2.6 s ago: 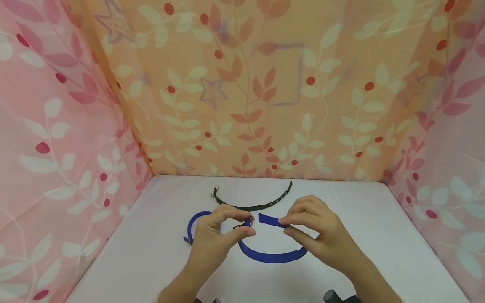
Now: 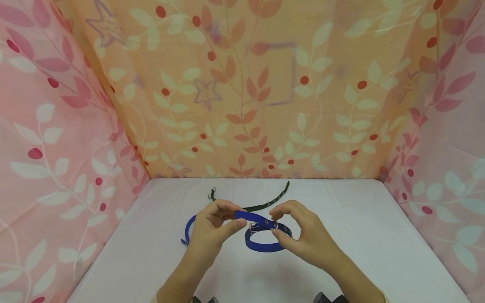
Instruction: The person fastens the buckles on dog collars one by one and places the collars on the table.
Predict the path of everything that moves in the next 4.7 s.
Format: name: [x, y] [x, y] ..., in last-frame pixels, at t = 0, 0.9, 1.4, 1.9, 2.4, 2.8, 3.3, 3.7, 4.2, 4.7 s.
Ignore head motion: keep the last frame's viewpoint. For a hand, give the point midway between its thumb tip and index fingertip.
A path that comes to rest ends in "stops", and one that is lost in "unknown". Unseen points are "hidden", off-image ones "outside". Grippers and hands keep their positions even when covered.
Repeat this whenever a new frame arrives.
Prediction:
left hand: [243, 217] [261, 227] [261, 226] [264, 230] [263, 230] [259, 227] [252, 224] [237, 211] [260, 230] [265, 235]
right hand: [271, 225] [278, 221] [279, 221] [281, 227] [280, 231] [269, 228] [268, 230] [271, 229] [271, 226] [271, 230]

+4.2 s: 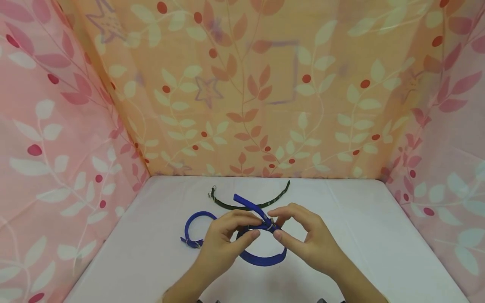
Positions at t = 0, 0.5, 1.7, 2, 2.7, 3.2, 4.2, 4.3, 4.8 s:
blue dog collar: [261, 240] [262, 242] [258, 243] [257, 245] [258, 246] [258, 243] [267, 231] [268, 228] [267, 220]
left hand: [260, 230] [265, 235] [262, 232] [263, 232] [264, 235] [263, 235] [255, 223] [255, 221] [253, 213]
right hand: [272, 226] [271, 229] [276, 229] [279, 231] [276, 236] [268, 235] [276, 231] stops

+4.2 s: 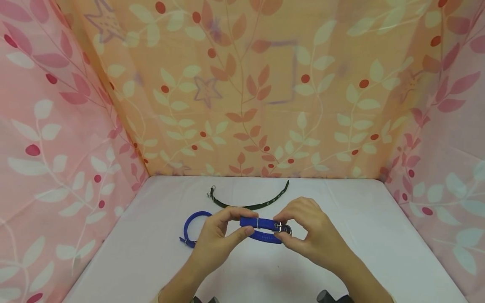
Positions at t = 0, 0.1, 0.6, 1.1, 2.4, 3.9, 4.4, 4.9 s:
blue dog collar: [265, 231] [266, 228] [265, 220] [263, 215] [263, 206] [261, 217] [261, 221] [260, 225]
left hand: [253, 223] [254, 221] [252, 213] [248, 210] [244, 207] [246, 219] [247, 224] [246, 227]
right hand: [275, 230] [276, 228] [276, 228] [278, 216] [280, 206] [274, 217] [274, 223] [274, 226]

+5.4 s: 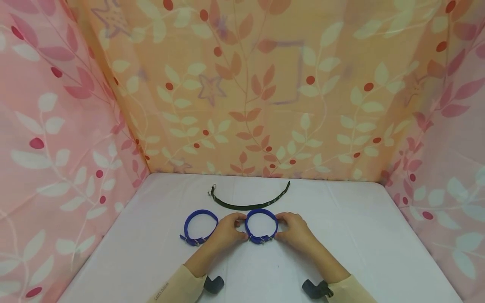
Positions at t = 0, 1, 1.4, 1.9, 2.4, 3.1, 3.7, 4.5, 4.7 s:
dark green dog collar: [251, 207] [251, 207] [251, 207] [250, 208] [250, 207] [250, 207] [252, 195] [259, 218] [262, 224]
left hand: [247, 229] [231, 206] [220, 191] [216, 185] [209, 189] [210, 190] [209, 170] [215, 179] [219, 185]
right hand: [274, 228] [285, 201] [285, 189] [287, 181] [286, 187] [286, 191] [290, 176] [303, 183] [305, 187]

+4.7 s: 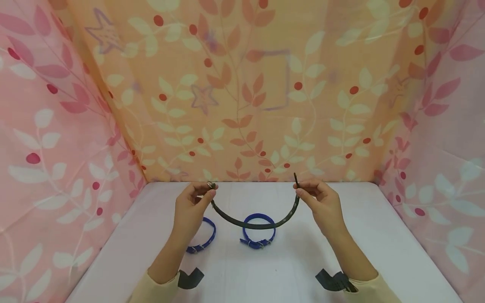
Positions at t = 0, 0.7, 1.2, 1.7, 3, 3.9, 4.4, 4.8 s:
dark green dog collar: [256, 226] [267, 258] [269, 264] [267, 250] [267, 249] [265, 241] [263, 250] [265, 251]
left hand: [212, 190] [236, 223] [248, 233] [253, 238] [257, 236] [238, 223] [244, 226] [260, 236]
right hand: [297, 189] [284, 222] [273, 238] [268, 242] [260, 239] [265, 236] [261, 237] [266, 232]

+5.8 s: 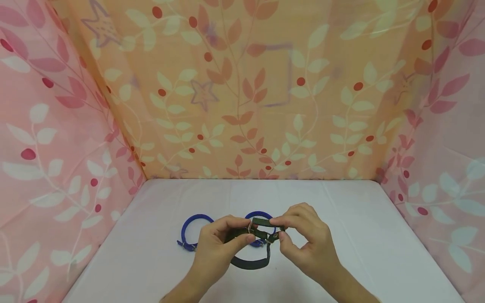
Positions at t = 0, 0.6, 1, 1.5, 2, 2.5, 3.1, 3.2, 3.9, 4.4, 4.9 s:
dark green dog collar: [252, 248] [253, 252] [256, 249] [260, 244] [264, 244] [260, 243] [262, 249] [261, 246] [256, 243] stops
left hand: [253, 232] [256, 238] [254, 234] [247, 228] [244, 224] [256, 231] [264, 241] [265, 241] [255, 231] [258, 235] [256, 236]
right hand: [276, 231] [267, 239] [265, 235] [267, 234] [269, 235] [268, 231] [269, 232] [270, 232] [268, 234] [271, 229] [271, 232]

